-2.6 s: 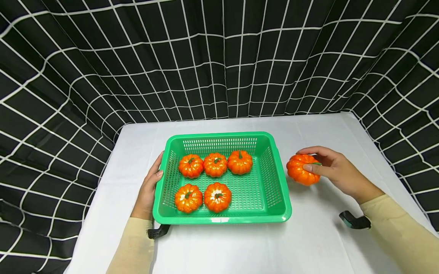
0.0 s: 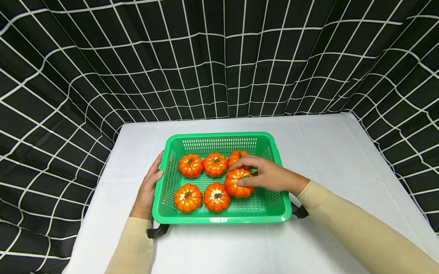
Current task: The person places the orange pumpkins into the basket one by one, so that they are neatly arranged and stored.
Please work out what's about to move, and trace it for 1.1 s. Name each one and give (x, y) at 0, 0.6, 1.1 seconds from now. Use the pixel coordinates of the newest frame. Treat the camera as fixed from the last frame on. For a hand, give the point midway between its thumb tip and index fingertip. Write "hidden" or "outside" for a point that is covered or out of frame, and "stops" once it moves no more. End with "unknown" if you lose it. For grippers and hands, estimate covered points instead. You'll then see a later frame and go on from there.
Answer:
small orange pumpkin: (240, 183) (243, 189) (245, 192)
right hand: (238, 178) (240, 183) (241, 189)

